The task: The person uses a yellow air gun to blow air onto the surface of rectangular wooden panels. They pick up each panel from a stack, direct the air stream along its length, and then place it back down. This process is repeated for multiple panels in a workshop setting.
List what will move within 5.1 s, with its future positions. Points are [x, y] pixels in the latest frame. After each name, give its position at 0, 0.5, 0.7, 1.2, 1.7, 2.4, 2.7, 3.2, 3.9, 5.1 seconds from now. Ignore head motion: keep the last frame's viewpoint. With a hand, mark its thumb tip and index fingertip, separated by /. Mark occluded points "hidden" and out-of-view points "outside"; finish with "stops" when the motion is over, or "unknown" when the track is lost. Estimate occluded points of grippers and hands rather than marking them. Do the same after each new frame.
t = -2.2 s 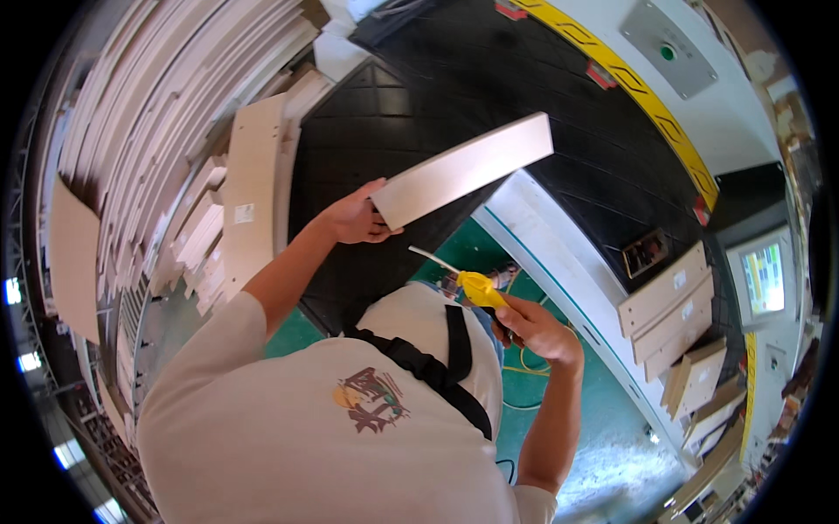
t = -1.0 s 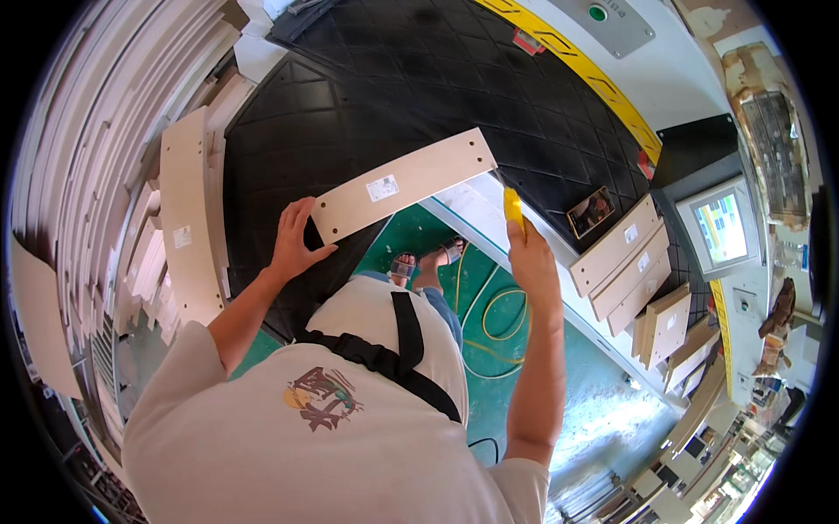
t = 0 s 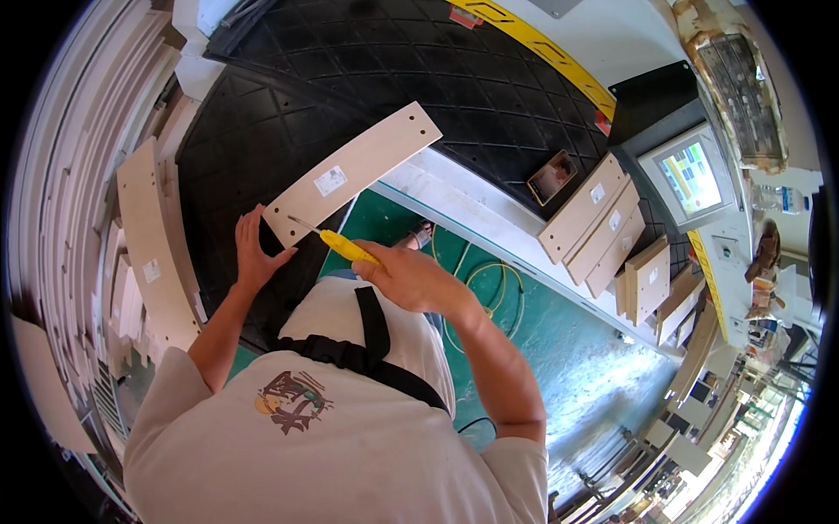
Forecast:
yellow air gun: [343, 246] [445, 169] [454, 158] [456, 133] [440, 159] [428, 146] [453, 124] [525, 49] [400, 160] [434, 352]
narrow wooden panel with holes: [351, 172] [352, 172] [356, 168] [333, 103] [339, 25] [339, 15] stops
left hand: [289, 248]/[261, 206] [289, 249]/[264, 206] [289, 248]/[267, 207] [298, 192]/[271, 164] [320, 87]/[293, 69] [317, 68]/[295, 46] [317, 68]/[296, 47] [317, 69]/[297, 49] [313, 69]/[289, 45] [319, 55]/[315, 39]
right hand: [360, 271]/[362, 254] [458, 187]/[464, 177] [444, 180]/[443, 178] [450, 153]/[435, 163] [435, 185]/[418, 186] [419, 173]/[405, 180] [434, 155]/[425, 148] [472, 79]/[486, 59] [396, 178]/[389, 194] [427, 374]/[417, 355]

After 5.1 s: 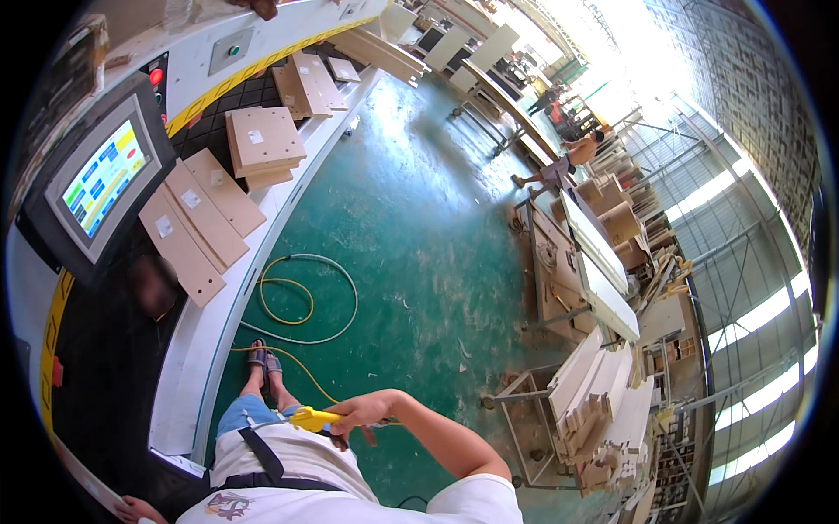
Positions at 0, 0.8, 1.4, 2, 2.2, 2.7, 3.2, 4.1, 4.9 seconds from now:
yellow air gun: [312, 419] [318, 415] [264, 400] [326, 403] [324, 417] [310, 389] [309, 409] [316, 408] [320, 411]
left hand: [119, 492]/[110, 495] [131, 505]/[115, 502] [116, 428]/[106, 422] [151, 293]/[145, 300] [155, 293]/[148, 299] [154, 292]/[149, 295] [153, 288]/[148, 294] [157, 294]/[149, 297] [159, 298]/[148, 297]
right hand: [330, 430]/[321, 428] [334, 426]/[329, 431] [278, 416]/[274, 415] [337, 422]/[320, 414] [337, 432]/[326, 430] [318, 410]/[306, 402] [320, 426]/[309, 419] [327, 428]/[320, 426] [334, 431]/[319, 426]

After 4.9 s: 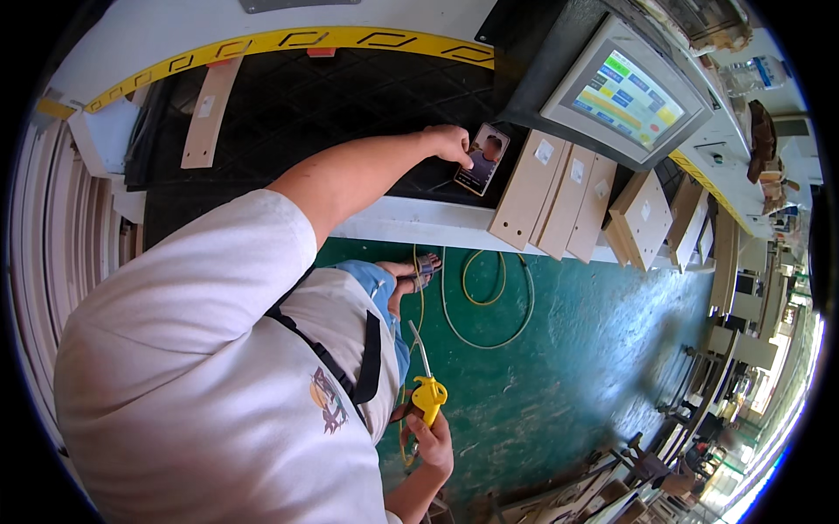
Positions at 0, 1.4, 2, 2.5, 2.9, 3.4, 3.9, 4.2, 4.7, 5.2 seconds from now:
yellow air gun: [427, 397] [403, 269] [350, 238] [341, 259] [352, 253] [346, 270] [357, 254] [356, 254] [355, 250] [342, 240]
narrow wooden panel with holes: [210, 109] [208, 111] [249, 134] [269, 147] [270, 142] [270, 143] [249, 118] [239, 118] [218, 99] [218, 99]
left hand: [469, 169]/[461, 152] [216, 128]/[197, 112] [253, 161]/[258, 106] [297, 211]/[323, 158] [324, 213]/[319, 165] [323, 209]/[317, 163] [244, 204]/[234, 175] [246, 181]/[215, 168] [226, 150]/[202, 144] [215, 151]/[196, 143]
right hand: [410, 417]/[408, 396] [390, 308]/[381, 288] [363, 255]/[349, 263] [353, 277]/[361, 262] [356, 280]/[365, 265] [353, 288]/[364, 278] [348, 286]/[344, 277] [348, 285]/[342, 275] [347, 282]/[344, 269] [337, 275]/[330, 266]

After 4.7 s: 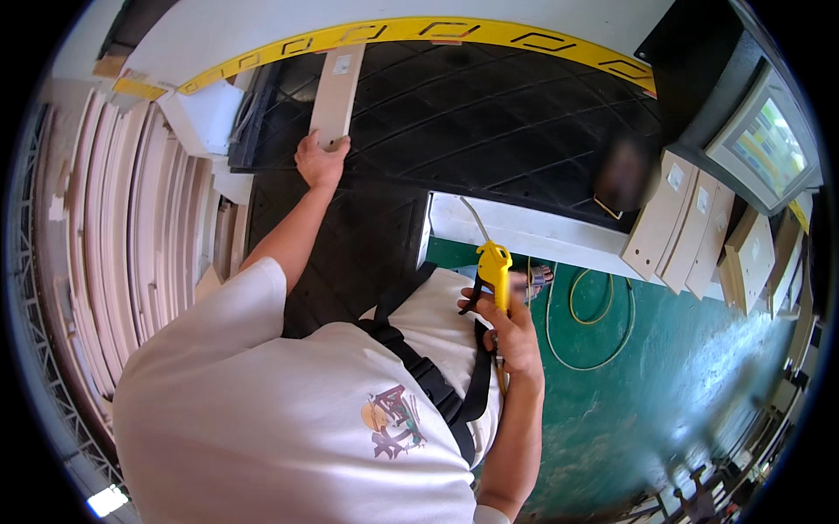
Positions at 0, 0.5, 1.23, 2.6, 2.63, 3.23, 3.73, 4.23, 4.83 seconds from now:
yellow air gun: [494, 267] [484, 256] [532, 130] [424, 250] [425, 251] [572, 372] [523, 441] [503, 439] [509, 448]
left hand: [346, 139]/[318, 132] [334, 140]/[312, 130] [340, 140]/[319, 129] [332, 138]/[305, 129] [331, 138]/[304, 129] [581, 167]/[576, 165] [607, 170]/[592, 162] [608, 168]/[596, 163] [609, 177]/[598, 169]
right hand: [483, 301]/[479, 285] [475, 294]/[466, 281] [471, 220]/[486, 146] [417, 282]/[433, 258] [419, 284]/[433, 260] [550, 400]/[550, 369] [496, 455]/[504, 439] [484, 451]/[487, 443] [486, 463]/[489, 452]

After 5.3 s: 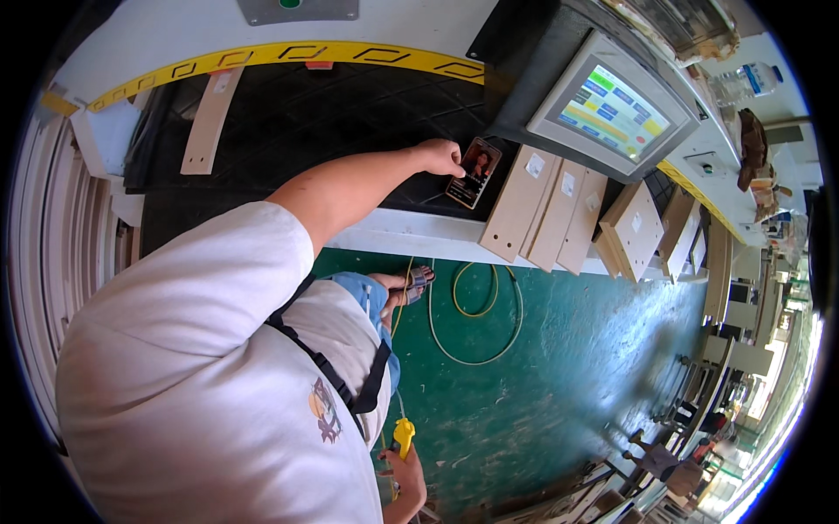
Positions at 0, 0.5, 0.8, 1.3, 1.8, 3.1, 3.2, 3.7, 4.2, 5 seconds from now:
yellow air gun: [404, 435] [411, 439] [429, 448] [442, 459] [450, 454] [470, 388] [426, 406] [371, 319] [311, 271] [406, 216]
narrow wooden panel with holes: [211, 113] [211, 113] [211, 113] [211, 113] [211, 113] [215, 114] [215, 115] [217, 116] [269, 135] [300, 190]
left hand: [461, 175]/[452, 166] [463, 158]/[453, 160] [462, 166]/[456, 163] [468, 174]/[454, 165] [461, 175]/[456, 166] [229, 118]/[202, 108] [229, 115]/[203, 106] [233, 118]/[207, 107] [277, 168]/[257, 135] [276, 239]/[279, 196]
right hand: [386, 452]/[391, 442] [394, 459]/[398, 444] [417, 466]/[418, 458] [428, 480]/[431, 469] [439, 474]/[441, 467] [453, 403]/[452, 395] [426, 413]/[426, 403] [369, 332]/[379, 324] [310, 288]/[330, 273] [396, 228]/[416, 235]

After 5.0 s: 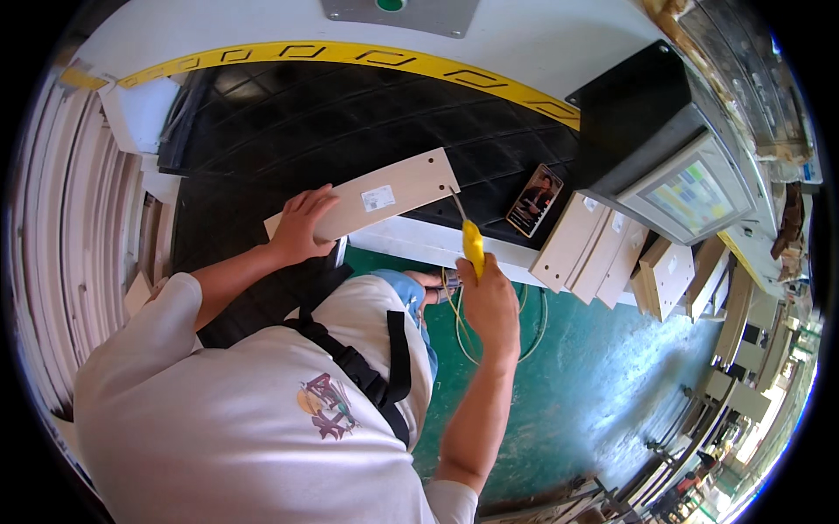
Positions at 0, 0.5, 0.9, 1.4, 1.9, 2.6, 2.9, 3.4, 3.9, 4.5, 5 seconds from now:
yellow air gun: [473, 245] [486, 264] [365, 295] [428, 283] [462, 407] [523, 436] [549, 440] [575, 448] [587, 439] [559, 383] [506, 352]
narrow wooden panel with holes: [364, 202] [363, 200] [363, 199] [370, 196] [412, 213] [558, 245] [578, 249] [574, 222] [572, 222] [585, 232] [585, 232]
wooden panel with white label: [138, 295] [138, 295] [138, 295] [138, 295] [138, 295] [138, 295] [138, 295] [138, 295] [138, 295] [138, 295] [193, 309]
left hand: [327, 241]/[335, 198] [336, 236]/[339, 195] [302, 253]/[291, 206] [325, 239]/[320, 193] [390, 232]/[400, 191] [567, 240]/[547, 198] [585, 242]/[580, 204] [578, 213]/[575, 182] [578, 214]/[573, 183] [402, 311]/[396, 296] [200, 343]/[164, 344]
right hand: [464, 259]/[479, 264] [472, 277]/[486, 280] [370, 310]/[391, 302] [424, 305]/[439, 293] [470, 418]/[464, 414] [507, 449]/[502, 431] [534, 448]/[532, 430] [560, 453]/[562, 438] [572, 447]/[574, 431] [551, 396]/[549, 393] [492, 374]/[491, 363]

